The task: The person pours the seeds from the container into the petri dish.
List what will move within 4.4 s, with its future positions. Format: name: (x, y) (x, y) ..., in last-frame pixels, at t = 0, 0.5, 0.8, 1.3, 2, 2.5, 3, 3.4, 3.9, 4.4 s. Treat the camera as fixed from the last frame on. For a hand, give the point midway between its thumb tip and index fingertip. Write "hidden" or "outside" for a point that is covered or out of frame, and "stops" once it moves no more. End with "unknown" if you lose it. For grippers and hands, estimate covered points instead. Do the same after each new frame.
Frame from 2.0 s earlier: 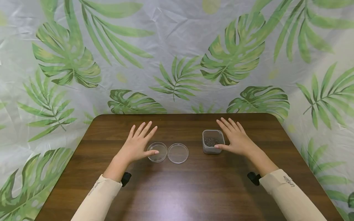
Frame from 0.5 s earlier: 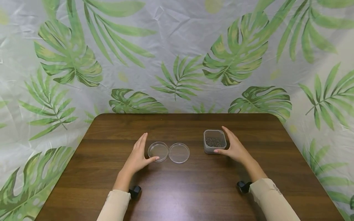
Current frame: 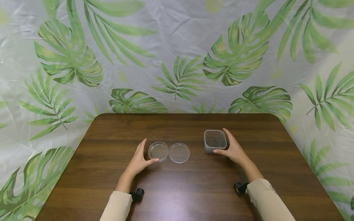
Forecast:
square clear plastic seed container: (215, 141) (215, 141) (215, 141) (215, 142) (214, 138) (209, 135) (202, 130) (196, 130) (187, 132) (180, 135)
right hand: (221, 139) (221, 139) (221, 139) (220, 139) (220, 136) (214, 132) (207, 128) (200, 128) (190, 131) (183, 134)

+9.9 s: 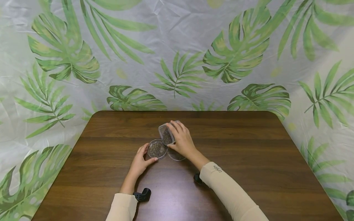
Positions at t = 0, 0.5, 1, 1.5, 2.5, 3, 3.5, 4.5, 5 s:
square clear plastic seed container: (169, 134) (170, 134) (173, 133) (178, 131) (191, 130) (198, 131) (206, 132) (211, 134) (211, 134)
right hand: (170, 135) (173, 133) (177, 132) (181, 130) (196, 128) (204, 129) (212, 130) (217, 132) (218, 132)

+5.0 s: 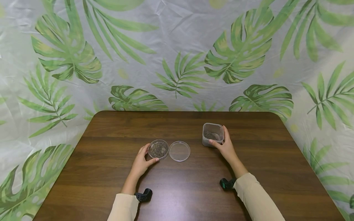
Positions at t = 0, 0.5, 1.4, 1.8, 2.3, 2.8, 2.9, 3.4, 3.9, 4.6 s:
right hand: (219, 132) (220, 131) (213, 127) (206, 129) (194, 135) (190, 140) (189, 141) (187, 145) (186, 148) (184, 150)

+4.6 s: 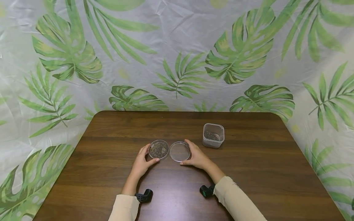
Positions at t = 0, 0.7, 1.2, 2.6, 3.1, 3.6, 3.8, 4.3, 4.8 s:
clear round petri dish lid: (180, 152) (180, 151) (180, 152) (178, 148) (175, 147) (172, 146) (171, 145) (169, 145) (167, 146)
right hand: (185, 150) (184, 150) (184, 150) (179, 145) (176, 144) (172, 143) stops

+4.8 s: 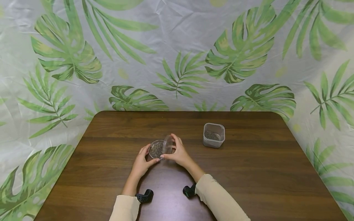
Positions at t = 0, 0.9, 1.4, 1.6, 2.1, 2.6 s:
clear round petri dish lid: (167, 146) (163, 147) (161, 147) (161, 148) (159, 149) hidden
right hand: (169, 143) (166, 146) (165, 147) stops

